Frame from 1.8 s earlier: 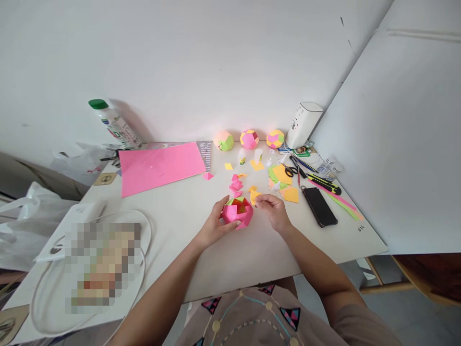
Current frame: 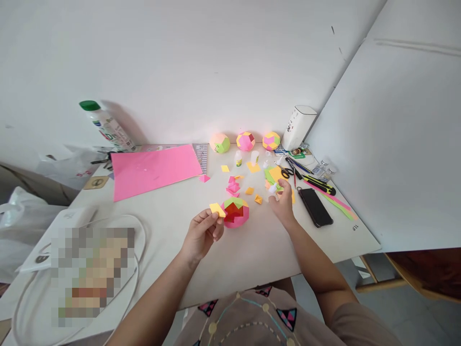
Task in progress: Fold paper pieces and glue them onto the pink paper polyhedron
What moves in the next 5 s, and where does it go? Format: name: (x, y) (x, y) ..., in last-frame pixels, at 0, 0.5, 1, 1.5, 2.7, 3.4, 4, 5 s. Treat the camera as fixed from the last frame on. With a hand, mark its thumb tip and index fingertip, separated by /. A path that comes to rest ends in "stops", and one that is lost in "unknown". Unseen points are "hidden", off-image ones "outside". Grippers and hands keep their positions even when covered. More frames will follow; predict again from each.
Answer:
yellow folded paper piece: (218, 210) (222, 210) (222, 206) (220, 208) (214, 204) (214, 205) (215, 204) (211, 202)
small glue bottle with white nozzle: (274, 193) (261, 202) (254, 212) (257, 210) (238, 198) (238, 202) (237, 201) (244, 197)
left hand: (220, 213)/(218, 223) (222, 212)/(219, 226) (221, 207)/(215, 224) (221, 208)/(218, 224) (215, 204)/(210, 215) (218, 207)/(213, 219) (217, 206)/(212, 218) (211, 202)/(211, 210)
right hand: (271, 195)/(278, 181) (261, 209)/(259, 196) (255, 219)/(252, 207) (259, 216)/(260, 205) (235, 198)/(242, 190) (231, 204)/(237, 195) (230, 205)/(235, 196) (237, 198)/(243, 189)

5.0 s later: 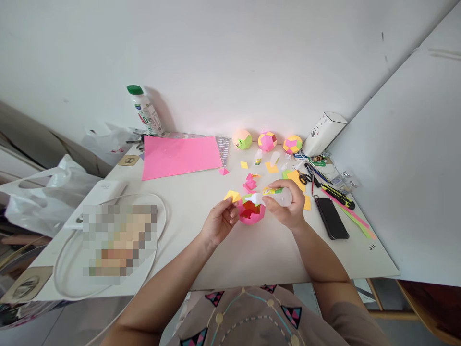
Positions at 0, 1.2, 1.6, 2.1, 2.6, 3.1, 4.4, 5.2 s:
yellow folded paper piece: (232, 196) (232, 196) (232, 196) (232, 196) (232, 195) (234, 198) (252, 217) (251, 215)
small glue bottle with white nozzle: (273, 197) (256, 200) (256, 201) (257, 199) (261, 195) (281, 199) (294, 201) hidden
left hand: (233, 197)/(231, 204) (234, 195)/(240, 200) (234, 195)/(240, 199) (234, 195)/(240, 199) (232, 195)/(238, 199) (235, 197)/(241, 200) (250, 220)/(251, 221) (248, 220)/(249, 229)
right hand: (263, 197)/(270, 189) (242, 205)/(248, 197) (242, 205)/(248, 197) (245, 201)/(249, 194) (259, 189)/(261, 187) (285, 200)/(282, 193) (285, 206)/(295, 198) (272, 222)/(272, 214)

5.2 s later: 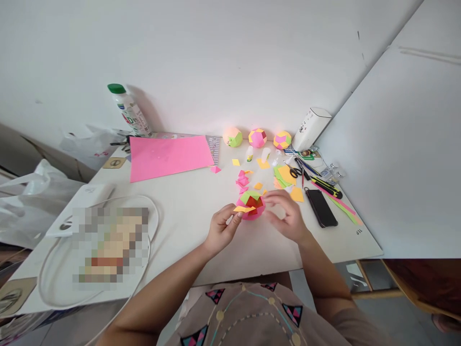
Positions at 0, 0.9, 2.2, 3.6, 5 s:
pink paper polyhedron with open top: (251, 205) (250, 204) (243, 211) stops
yellow folded paper piece: (245, 209) (257, 187) (263, 199) (254, 197) (253, 199)
left hand: (241, 214)/(243, 222) (250, 215)/(245, 193) (234, 208)/(242, 193) (235, 201)/(241, 192) (228, 201)/(241, 194)
right hand: (265, 213)/(264, 205) (259, 187)/(260, 189) (266, 203)/(265, 203) (256, 200)/(256, 206) (261, 202)/(253, 202)

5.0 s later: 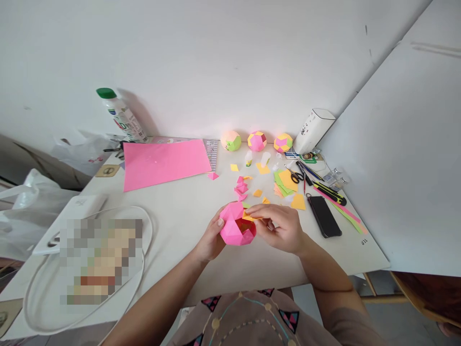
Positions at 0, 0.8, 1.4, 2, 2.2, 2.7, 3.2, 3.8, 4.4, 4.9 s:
yellow folded paper piece: (249, 216) (244, 226) (256, 212) (247, 220) (244, 224) stops
left hand: (223, 216)/(237, 204) (226, 220)/(233, 201) (222, 215)/(240, 203) (215, 220)/(237, 202) (218, 222)/(237, 201) (219, 222)/(233, 200) (220, 222)/(234, 200) (220, 221)/(233, 200) (221, 223)/(231, 200) (219, 220)/(230, 200)
right hand: (258, 220)/(249, 221) (252, 227)/(239, 227) (259, 212)/(261, 216) (250, 222)/(251, 221) (246, 227)/(248, 224) (244, 225)/(246, 223) (244, 223)/(246, 221) (244, 222)/(247, 221) (243, 226)/(246, 225) (242, 228)/(256, 232)

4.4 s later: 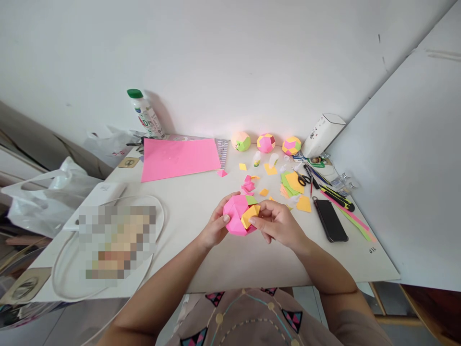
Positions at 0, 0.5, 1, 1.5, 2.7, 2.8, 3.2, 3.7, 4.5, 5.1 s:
yellow folded paper piece: (250, 216) (250, 217) (249, 219) (249, 222) (248, 215) (248, 211) (250, 207) (250, 207) (250, 210) (248, 205)
left hand: (229, 215)/(239, 195) (227, 212)/(238, 195) (228, 213)/(237, 195) (226, 222)/(232, 194) (233, 214)/(241, 197) (238, 219)/(241, 195) (249, 229)/(242, 192) (249, 226)/(241, 193) (250, 227)/(243, 195) (248, 223)/(240, 194)
right hand: (250, 218)/(253, 218) (249, 220)/(262, 226) (248, 221)/(261, 225) (247, 225)/(258, 227) (248, 218)/(258, 224) (249, 213)/(258, 220) (249, 208)/(256, 212) (248, 207)/(252, 209) (248, 204)/(252, 209) (255, 195)/(255, 198)

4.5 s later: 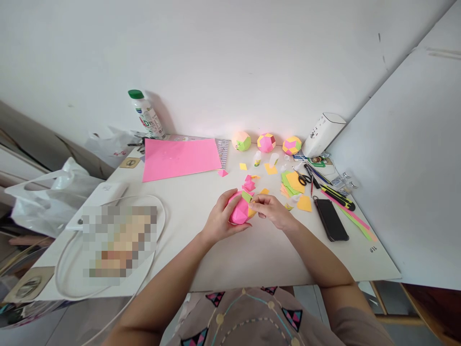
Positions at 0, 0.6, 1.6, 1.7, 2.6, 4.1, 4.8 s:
pink paper polyhedron with open top: (241, 209) (243, 208) (242, 210) (242, 210) (250, 216) stops
yellow folded paper piece: (251, 210) (248, 204) (246, 202) (246, 202) (242, 217) (251, 219) (251, 218)
small orange-yellow folded paper piece: hidden hidden hidden hidden (274, 202) (269, 210) (271, 217)
left hand: (251, 226)/(243, 194) (249, 222)/(240, 193) (246, 218)/(239, 193) (245, 218)/(239, 193) (251, 236)/(244, 194) (254, 231)/(243, 194) (250, 234)/(253, 236)
right hand: (248, 204)/(252, 208) (256, 194)/(255, 197) (248, 209)/(253, 212) (248, 209)/(252, 212) (261, 200)/(259, 200) (272, 207)/(262, 204) (275, 211)/(272, 209)

